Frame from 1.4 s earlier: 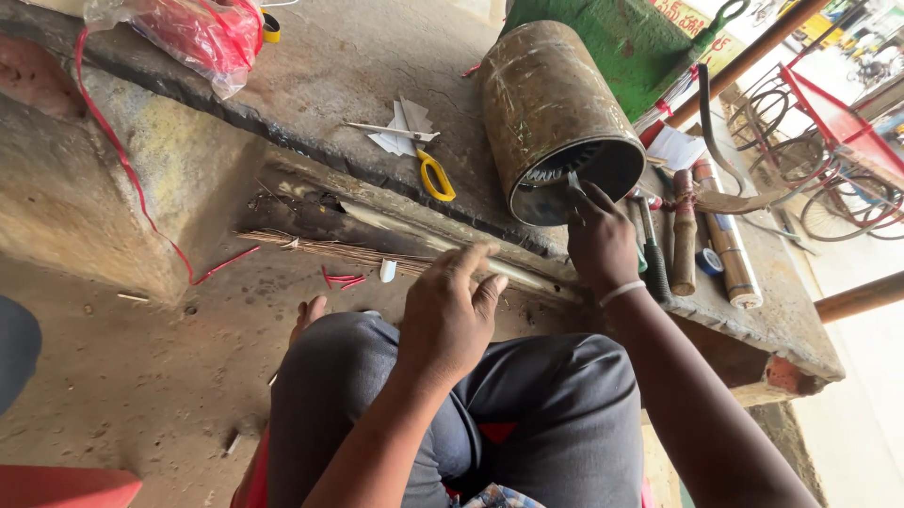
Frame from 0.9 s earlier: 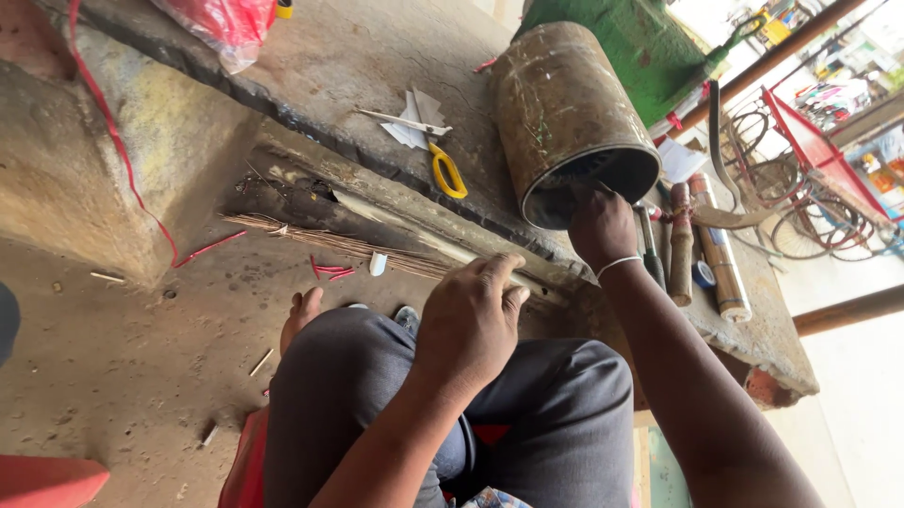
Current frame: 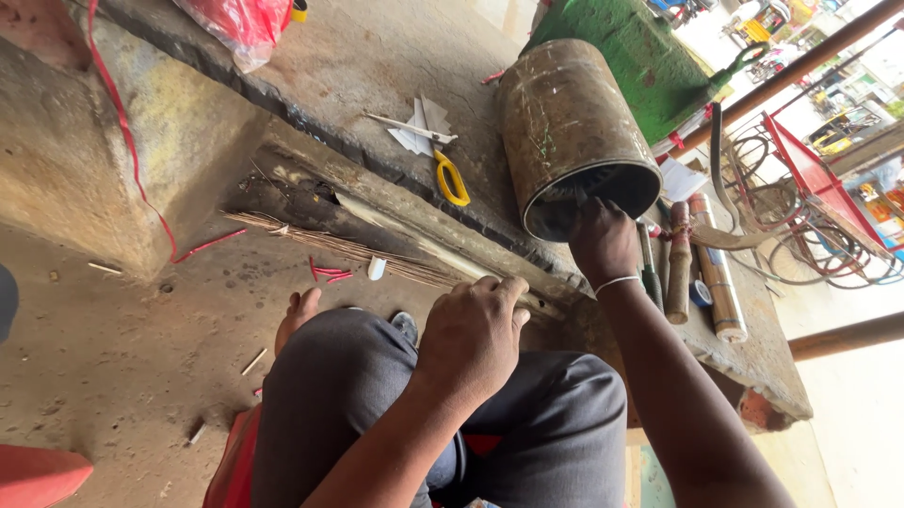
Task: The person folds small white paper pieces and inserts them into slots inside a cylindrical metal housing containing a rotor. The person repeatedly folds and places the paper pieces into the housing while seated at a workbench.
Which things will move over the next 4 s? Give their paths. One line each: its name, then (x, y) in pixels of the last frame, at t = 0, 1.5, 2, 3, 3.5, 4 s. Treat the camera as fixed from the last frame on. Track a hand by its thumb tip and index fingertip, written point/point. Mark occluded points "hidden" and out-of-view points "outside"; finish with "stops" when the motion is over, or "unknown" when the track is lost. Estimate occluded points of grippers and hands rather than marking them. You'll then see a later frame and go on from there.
small white paper piece: hidden hidden hidden hidden (474, 141) (514, 333)
left hand: (524, 313)/(516, 284) (522, 323)/(512, 300) (527, 322)/(513, 307) (517, 275)/(517, 259) (504, 284)/(502, 264) (528, 342)/(520, 324)
right hand: (578, 212)/(578, 194) (584, 190)/(583, 185) (590, 188)/(590, 186) (422, 131)/(433, 126) (498, 151)/(501, 151) (538, 321)/(536, 322)

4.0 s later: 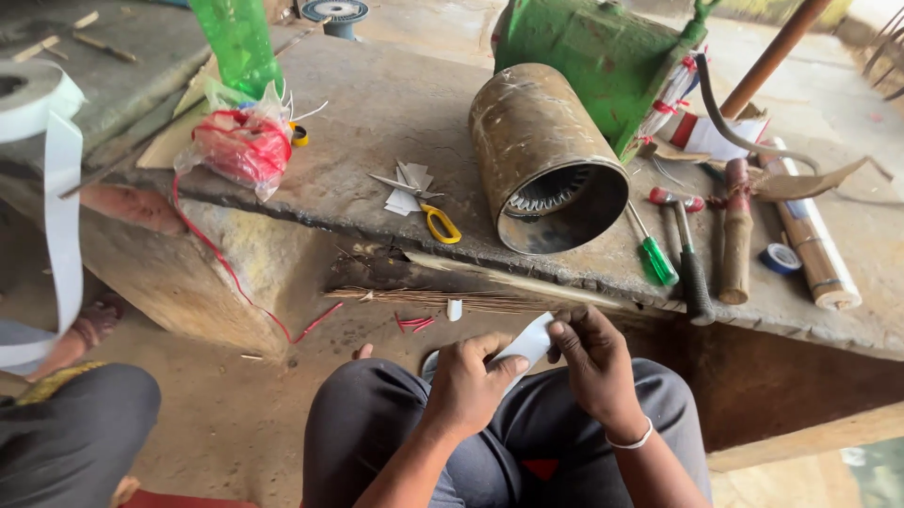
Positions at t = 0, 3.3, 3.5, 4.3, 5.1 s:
small white paper piece: (525, 347) (520, 355) (528, 371) (526, 405) (529, 403)
left hand: (530, 356)/(526, 338) (520, 348)/(515, 342) (530, 351)/(524, 341) (534, 362)/(531, 352) (536, 364)/(532, 356)

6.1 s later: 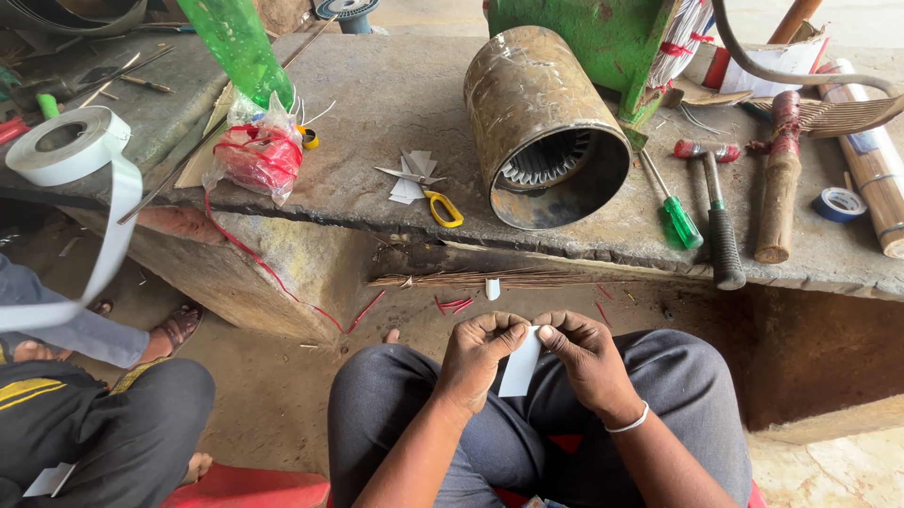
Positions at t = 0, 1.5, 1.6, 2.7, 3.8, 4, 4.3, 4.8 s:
small white paper piece: (520, 363) (547, 343) (545, 344) (552, 346) (536, 340) (521, 352) (523, 365) (528, 343)
left hand: (523, 328)/(527, 329) (548, 322)/(548, 321) (545, 321)/(546, 319) (551, 322)/(552, 321) (530, 314)/(530, 312) (522, 324)/(530, 315) (522, 327)/(529, 326) (526, 327)/(523, 331)
right hand: (542, 331)/(532, 328) (572, 301)/(568, 303) (572, 304)/(566, 305) (572, 304)/(565, 309) (562, 307)/(558, 305) (552, 324)/(550, 330) (554, 339)/(549, 334) (539, 336)/(535, 333)

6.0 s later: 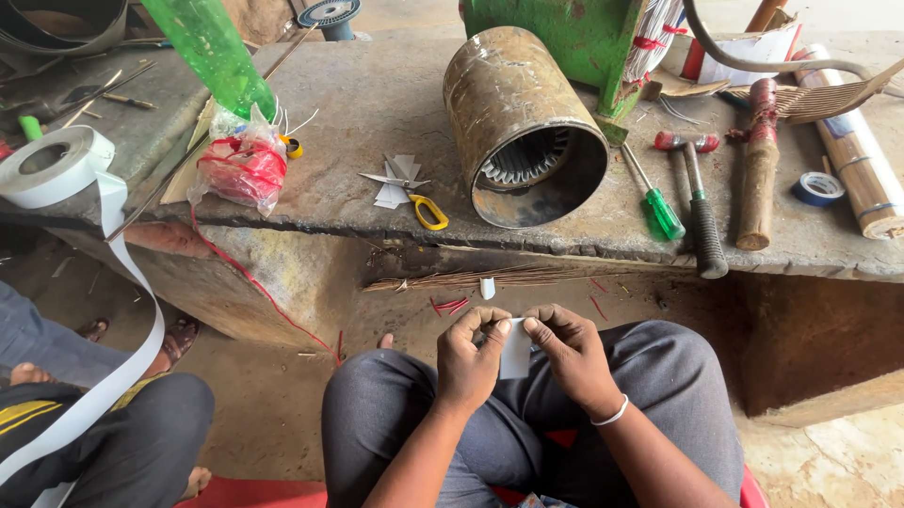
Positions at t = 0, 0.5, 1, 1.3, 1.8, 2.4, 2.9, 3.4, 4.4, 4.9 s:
small white paper piece: (516, 350) (542, 342) (535, 341) (524, 339) (508, 333) (494, 339) (521, 351) (526, 337) (511, 334) (506, 334)
left hand: (507, 321)/(507, 320) (505, 334)/(504, 328) (491, 323)/(486, 328) (497, 325)/(496, 313) (501, 328)/(499, 329) (485, 313)/(482, 314) (510, 327)/(509, 317) (481, 326)/(479, 327) (504, 330)/(508, 330) (498, 322)/(499, 323)
right hand: (529, 323)/(520, 321) (518, 339)/(516, 325) (521, 339)/(521, 333) (541, 314)/(537, 312) (517, 333)/(517, 326) (531, 325)/(525, 309) (528, 321)/(528, 319) (540, 330)/(540, 324) (521, 333)/(524, 330) (541, 312)/(537, 310)

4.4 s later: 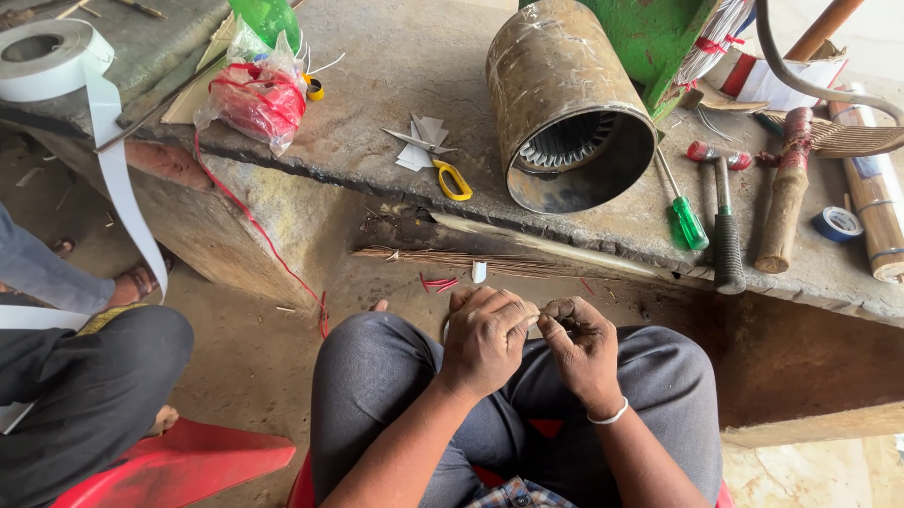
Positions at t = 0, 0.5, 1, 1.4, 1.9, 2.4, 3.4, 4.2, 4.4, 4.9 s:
small white paper piece: (534, 319) (535, 319) (540, 327) (542, 338) (532, 308) (538, 297) (525, 311) (587, 176) (598, 144) hidden
left hand: (533, 314)/(535, 315) (529, 305)/(529, 307) (534, 314)/(534, 309) (520, 317)/(515, 319) (512, 298)/(521, 290) (507, 293)/(507, 288) (526, 308)/(525, 294) (493, 274)/(491, 253) (490, 273)/(491, 258) (490, 271)/(496, 262)
right hand: (541, 320)/(544, 317) (565, 302)/(560, 299) (547, 322)/(549, 312) (548, 323)/(548, 319) (577, 325)/(578, 320) (564, 303)/(563, 308) (528, 338)/(540, 309) (596, 211)/(583, 192) (615, 180)/(596, 138) (610, 174)/(600, 141)

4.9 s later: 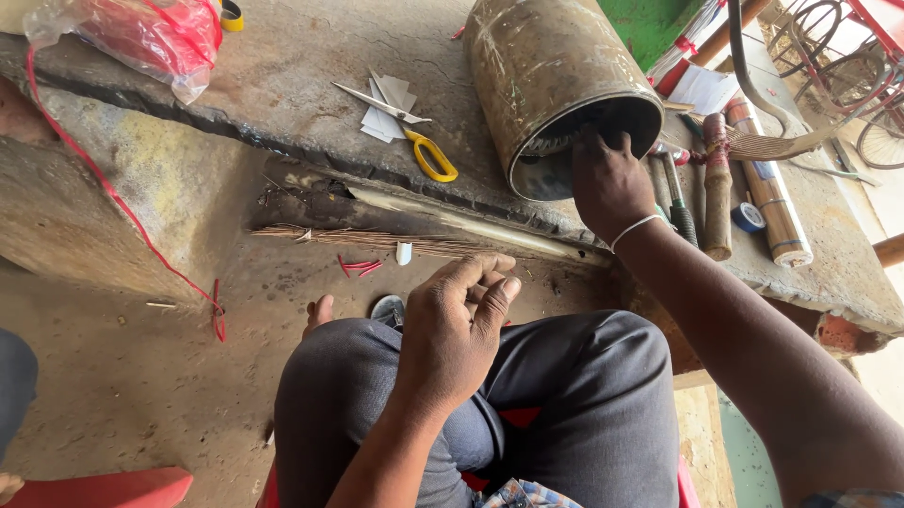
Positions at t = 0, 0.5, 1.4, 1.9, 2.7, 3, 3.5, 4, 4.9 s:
left hand: (516, 276)/(511, 264) (523, 283)/(517, 268) (533, 292)/(527, 282) (533, 299)/(525, 283) (508, 263)/(495, 240) (544, 157)/(485, 60) (505, 146)/(496, 66) (518, 105)/(574, 40) (367, 132)/(338, 102)
right hand: (588, 173)/(580, 137) (583, 151)/(592, 131) (583, 139)/(587, 149) (591, 121)/(590, 122) (733, 119)/(726, 114) (713, 112)/(659, 81) (653, 111)/(640, 83) (654, 156)/(626, 135) (600, 384)/(620, 342)

